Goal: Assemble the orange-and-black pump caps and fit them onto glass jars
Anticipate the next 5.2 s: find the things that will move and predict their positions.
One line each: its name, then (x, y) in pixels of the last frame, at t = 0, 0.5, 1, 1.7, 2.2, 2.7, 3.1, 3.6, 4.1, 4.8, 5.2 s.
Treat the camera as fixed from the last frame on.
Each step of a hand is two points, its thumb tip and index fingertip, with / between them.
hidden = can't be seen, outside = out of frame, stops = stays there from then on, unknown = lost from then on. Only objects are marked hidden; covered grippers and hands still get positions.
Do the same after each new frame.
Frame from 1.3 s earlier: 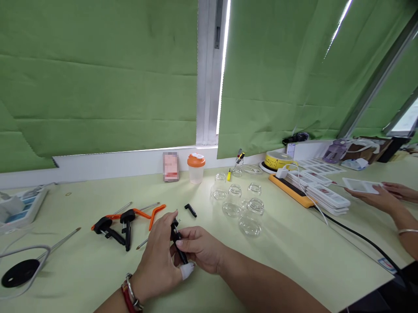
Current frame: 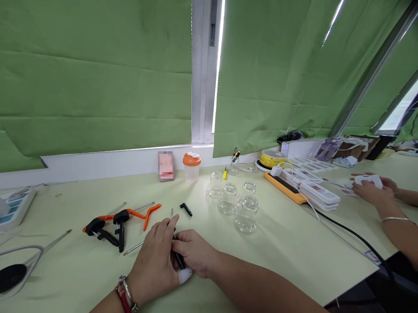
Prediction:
orange-and-black pump cap with metal tube: (176, 250) (167, 240) (161, 257) (161, 260) (161, 261) (161, 262) (162, 262) (162, 266) stops
left hand: (185, 260)/(181, 216) (179, 256)/(175, 217) (158, 227)/(173, 231) (162, 238)/(174, 236) (164, 239)/(176, 237) (165, 241)/(176, 239) (166, 242)/(175, 240) (167, 246)/(176, 241) stops
right hand: (165, 243)/(170, 252) (174, 227)/(172, 248) (181, 225)/(174, 221) (183, 234)/(182, 235) (170, 238)/(168, 239) (172, 244)/(162, 250) (172, 246)/(162, 251) (169, 253)/(163, 253) (166, 258)/(167, 252) (167, 257)/(167, 252) (166, 263)/(170, 249)

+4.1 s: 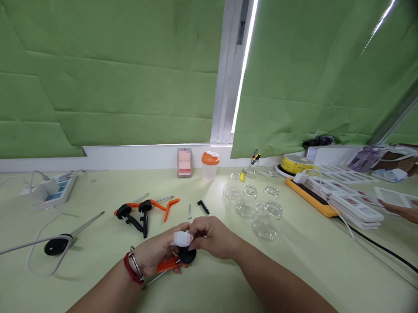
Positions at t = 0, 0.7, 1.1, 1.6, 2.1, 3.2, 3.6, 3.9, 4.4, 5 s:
left hand: (191, 239)/(198, 236) (192, 238)/(199, 234) (191, 238)/(198, 234) (190, 234)/(199, 230) (188, 230)/(196, 232) (187, 225)/(193, 240) stops
right hand: (189, 248)/(189, 243) (190, 248)/(189, 243) (190, 253)/(192, 241) (189, 257)/(191, 239) (186, 252)/(190, 236) (186, 249)/(189, 235) (186, 249)/(191, 235) (185, 249)/(190, 235) (185, 249)/(187, 235) (187, 250)/(191, 237)

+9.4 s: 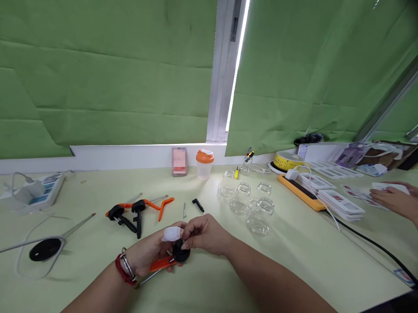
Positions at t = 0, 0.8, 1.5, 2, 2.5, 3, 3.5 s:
orange-and-black pump cap with metal tube: (179, 252) (179, 252) (179, 251) (179, 253) (179, 253) (183, 245) (181, 221)
left hand: (183, 232)/(192, 229) (183, 231)/(192, 232) (183, 231)/(192, 226) (183, 230)/(191, 231) (182, 226)/(188, 237) (174, 212)/(192, 236) (182, 232)/(180, 207)
right hand: (184, 251)/(185, 241) (184, 249)/(184, 241) (187, 252)/(183, 240) (186, 253)/(184, 239) (185, 249)/(184, 237) (184, 237)/(182, 228) (186, 235)/(171, 227)

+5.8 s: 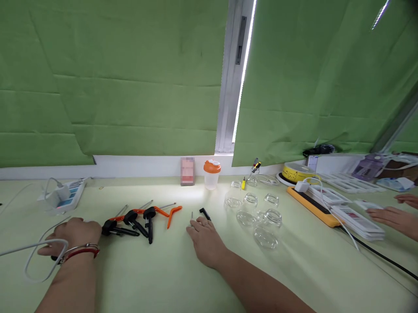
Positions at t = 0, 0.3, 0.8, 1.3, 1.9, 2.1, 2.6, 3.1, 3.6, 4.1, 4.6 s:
black pump head with metal tube: (57, 255) hidden hidden hidden (173, 224) (178, 226) (178, 227) (180, 225) (183, 224) (184, 224) (184, 230)
orange pump lever: (172, 213) (172, 213) (172, 212) (170, 212) (214, 204) (211, 208) (206, 211) (204, 211) (203, 215) (201, 221) (198, 227)
left hand: (102, 218)/(93, 217) (100, 226)/(89, 232) (96, 232)/(88, 234) unknown
right hand: (196, 240)/(187, 231) (195, 243)/(182, 230) (174, 237)/(170, 225) (176, 236)/(171, 226) (222, 211)/(227, 211) (221, 215)/(225, 213) (220, 215)/(220, 216) (219, 217)/(216, 215) (215, 222)/(213, 221) (210, 228)/(209, 226) (208, 235)/(208, 230)

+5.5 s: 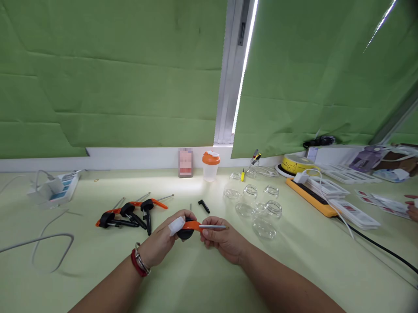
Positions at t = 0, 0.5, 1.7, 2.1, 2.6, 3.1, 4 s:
black pump head with metal tube: (185, 231) (183, 228) (167, 213) (175, 218) (192, 235) (196, 241) (191, 235)
orange pump lever: (193, 225) (191, 221) (175, 205) (183, 211) (201, 229) (206, 236) (186, 230)
small metal pin: (191, 207) (191, 207) (176, 233) (172, 255) (199, 218) (194, 222) hidden
left hand: (184, 216)/(195, 222) (182, 211)/(191, 219) (168, 203)/(169, 208) (175, 204)/(180, 211) (193, 216)/(198, 229) (197, 221)/(202, 235) (191, 215)/(201, 223)
right hand: (203, 232)/(203, 228) (203, 227)/(200, 226) (189, 244)/(187, 243) (191, 262)/(184, 263) (205, 214)/(200, 211) (197, 218)/(198, 215) (190, 240)/(183, 233)

